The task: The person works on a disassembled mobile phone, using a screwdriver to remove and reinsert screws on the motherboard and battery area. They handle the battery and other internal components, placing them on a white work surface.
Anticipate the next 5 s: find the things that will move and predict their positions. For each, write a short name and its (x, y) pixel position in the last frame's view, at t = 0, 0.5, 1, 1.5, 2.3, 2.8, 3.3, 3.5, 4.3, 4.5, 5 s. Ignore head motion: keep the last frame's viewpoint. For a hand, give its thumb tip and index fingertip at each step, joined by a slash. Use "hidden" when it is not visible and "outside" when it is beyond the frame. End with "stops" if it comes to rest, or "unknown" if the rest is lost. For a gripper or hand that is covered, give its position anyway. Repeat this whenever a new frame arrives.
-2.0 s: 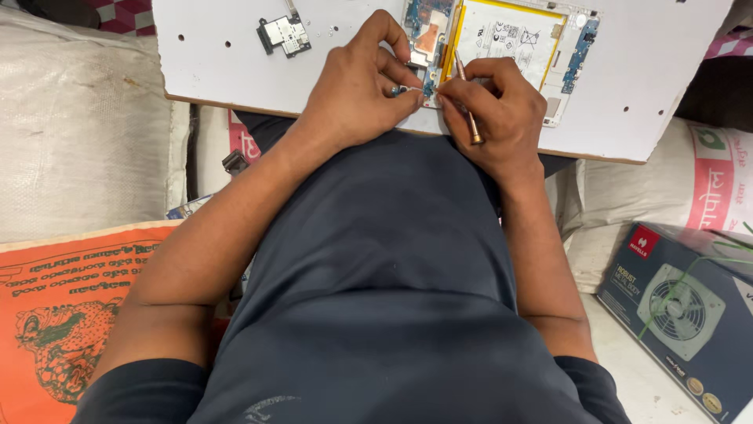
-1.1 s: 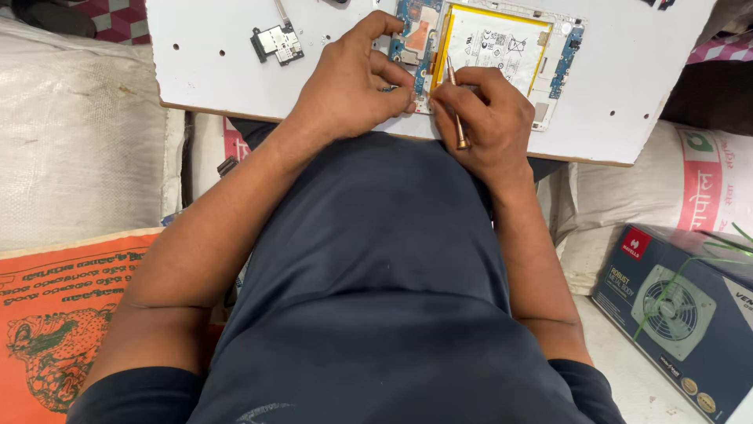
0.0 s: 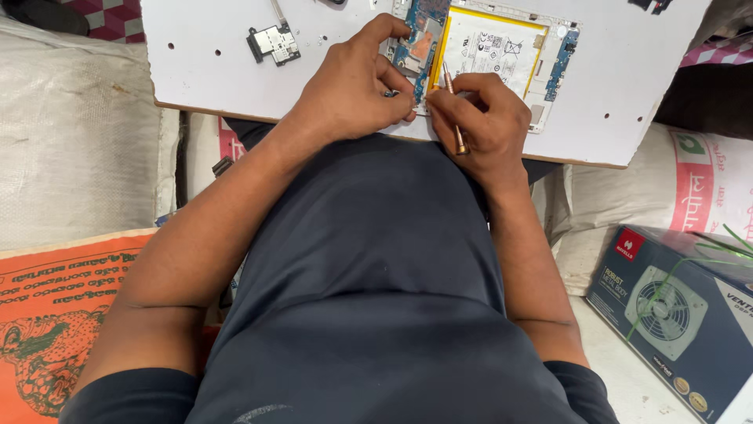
copper-coloured precision screwdriver: (453, 110) (450, 109) (449, 111) (448, 111) (469, 97) stops
blue phone motherboard: (420, 47) (417, 45) (421, 45) (422, 44) (440, 48) (446, 69) (451, 74) (450, 76) (455, 85) (453, 101) (453, 80)
left hand: (406, 103)/(405, 32) (408, 99)/(401, 36) (410, 98)/(404, 31) (412, 98)/(404, 32) (423, 92)/(416, 47) (421, 92)/(424, 59) (422, 97)/(424, 70) (422, 99)/(424, 72) (419, 98)/(427, 76) (421, 98)/(423, 77) (417, 97)/(411, 81)
right hand: (431, 102)/(435, 92) (428, 103)/(432, 93) (432, 106)/(427, 94) (432, 106)/(428, 95) (438, 95)/(445, 79) (431, 100)/(439, 90) stops

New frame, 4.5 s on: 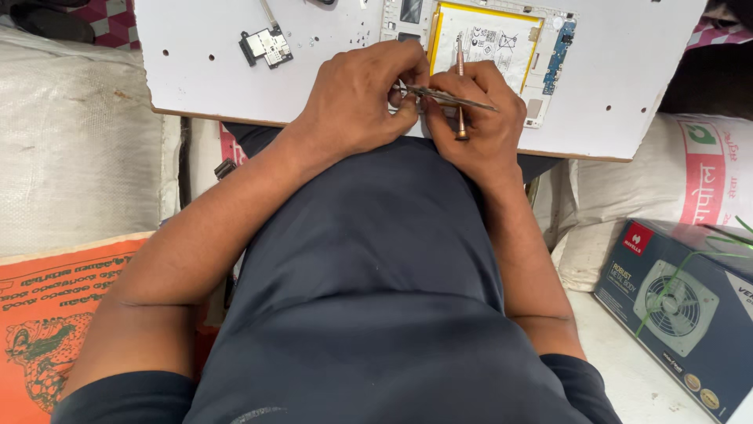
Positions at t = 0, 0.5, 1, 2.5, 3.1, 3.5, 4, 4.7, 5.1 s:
copper-coloured precision screwdriver: (461, 91) (459, 95) (462, 92) (466, 84) (469, 80) (474, 80) (467, 89) (456, 95) (459, 96)
blue phone motherboard: (447, 98) (447, 76) (438, 43) (391, 87) (381, 88) (390, 68) (403, 39) (398, 49) (404, 56)
left hand: (415, 96)/(416, 74) (411, 95)/(404, 79) (406, 91)/(398, 69) (410, 55)/(413, 28) (409, 63)/(416, 40) (408, 93)/(410, 90) (389, 104)/(397, 101) (395, 116)/(400, 105) (379, 124)/(386, 102)
right hand: (428, 97)/(434, 81) (425, 96)/(435, 85) (426, 99)/(434, 85) (443, 79)/(439, 68) (444, 78)/(441, 71) (449, 80)/(448, 74) (446, 88)/(440, 80) (431, 101)/(427, 89) (434, 102)/(430, 91)

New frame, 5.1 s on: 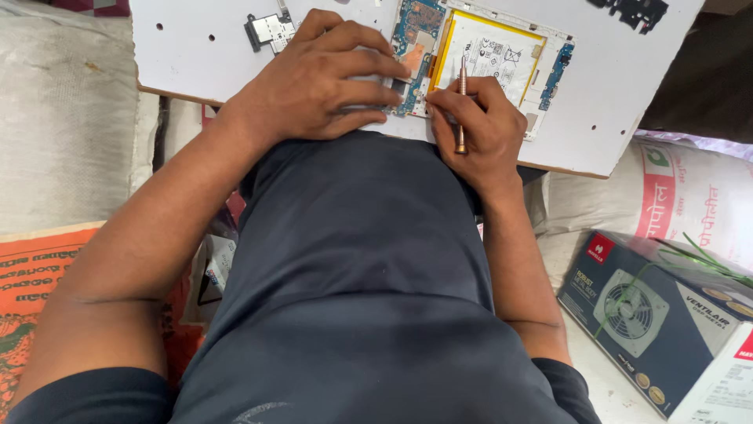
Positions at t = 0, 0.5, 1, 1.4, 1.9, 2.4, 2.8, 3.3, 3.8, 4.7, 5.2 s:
copper-coloured precision screwdriver: (461, 104) (459, 104) (454, 108) (452, 108) (446, 108) (427, 98) (449, 119) (448, 114) (446, 116) (462, 115) (477, 101)
left hand: (380, 122)/(389, 101) (393, 117)/(395, 89) (392, 114)/(388, 95) (393, 110)/(386, 99) (392, 114)/(395, 108) (394, 104)/(392, 98) (390, 115)/(401, 106) (395, 113)/(398, 102) (394, 117)/(406, 107) (406, 105)/(416, 95) (392, 100)/(403, 104)
right hand: (435, 107)/(435, 96) (432, 107)/(432, 95) (429, 115)/(427, 102) (427, 113)/(423, 102) (428, 116)/(419, 102) (432, 131)/(417, 106) (435, 122)/(419, 104) (432, 120)/(421, 107) (429, 121)/(418, 101) (439, 114)/(435, 97) (449, 98)/(449, 79)

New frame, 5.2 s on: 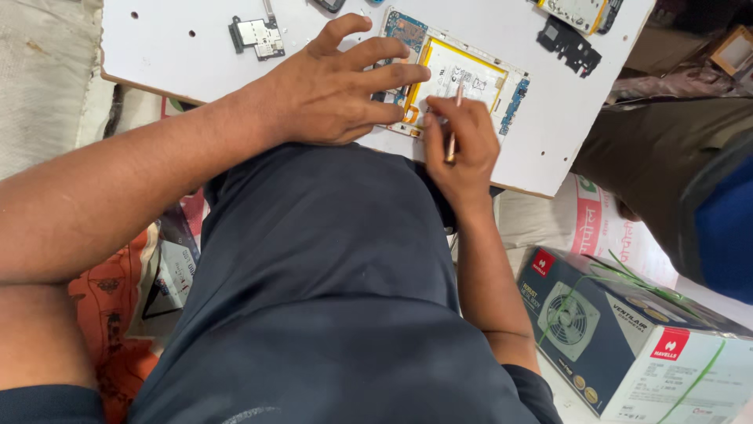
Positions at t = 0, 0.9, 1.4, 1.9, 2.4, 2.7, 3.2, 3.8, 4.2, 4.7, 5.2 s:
copper-coloured precision screwdriver: (455, 120) (445, 110) (444, 110) (445, 119) (433, 126) (430, 128) (429, 128) (422, 137) (400, 129) (414, 141) (412, 138)
blue phone motherboard: (400, 65) (397, 73) (399, 71) (394, 75) (390, 81) (389, 81) (392, 80) (392, 81) (390, 80) (386, 78) (385, 74)
left hand: (376, 110)/(387, 115) (377, 116)/(388, 119) (385, 117)/(392, 116) (379, 119)/(388, 116) (358, 137)/(356, 119) (355, 137)/(353, 123) (358, 126)/(357, 118) (367, 124)/(354, 119) (360, 123)/(352, 117) (368, 119)/(352, 119) (375, 121)/(352, 122)
right hand: (429, 114)/(432, 97) (408, 116)/(422, 101) (411, 115)/(423, 101) (414, 122)/(422, 114) (406, 132)/(405, 118) (406, 135)/(402, 122) (404, 135)/(401, 122) (406, 142)/(396, 127) (406, 153)/(390, 128) stops

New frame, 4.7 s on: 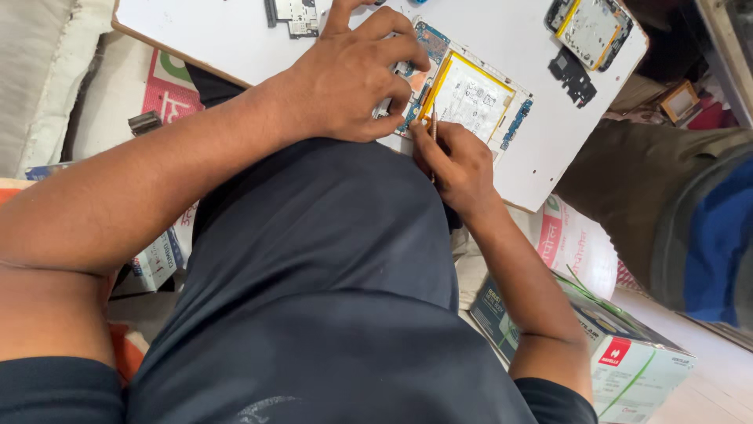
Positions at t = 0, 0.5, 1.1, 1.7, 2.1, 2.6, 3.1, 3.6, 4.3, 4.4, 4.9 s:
copper-coloured precision screwdriver: (434, 141) (433, 139) (442, 169) (439, 162) (437, 164) (436, 165) (465, 153) (436, 146) (429, 150) (423, 135) (427, 143)
left hand: (395, 114)/(378, 112) (402, 118)/(379, 115) (402, 116)/(424, 65) (401, 119)/(431, 53) (408, 112)/(432, 45) (402, 121)/(426, 52) (399, 105)/(404, 86) (389, 140)/(374, 122) (390, 140)/(375, 121) (387, 139)/(374, 116) (389, 128)/(390, 102)
right hand: (420, 151)/(414, 123) (420, 149)/(414, 121) (430, 154)/(432, 137) (421, 147)/(426, 136) (421, 147)/(424, 139) (417, 147)/(420, 137) (444, 140)/(449, 128) (414, 140)/(416, 127) (423, 162)/(408, 127) (428, 163)/(412, 126) (417, 153)/(417, 123)

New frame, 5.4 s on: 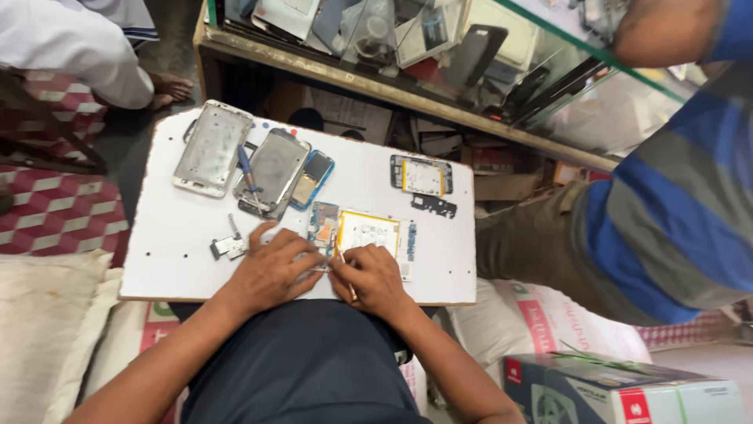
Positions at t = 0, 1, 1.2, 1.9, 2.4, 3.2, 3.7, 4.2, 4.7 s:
copper-coloured precision screwdriver: (346, 273) (357, 262) (361, 259) (354, 263) (356, 260) (361, 259) (354, 260) stops
left hand: (319, 273)/(317, 258) (326, 266)/(324, 258) (326, 267)/(320, 257) (312, 259)/(312, 255) (304, 261)/(305, 260) (317, 263)/(324, 233) (318, 252)/(322, 229) (317, 251)/(324, 226) (315, 247)/(322, 230)
right hand: (332, 273)/(330, 260) (342, 263)/(342, 251) (344, 261)/(345, 248) (342, 265)/(337, 256) (340, 264)/(339, 255) (344, 260)/(342, 250) (339, 263)/(336, 253) stops

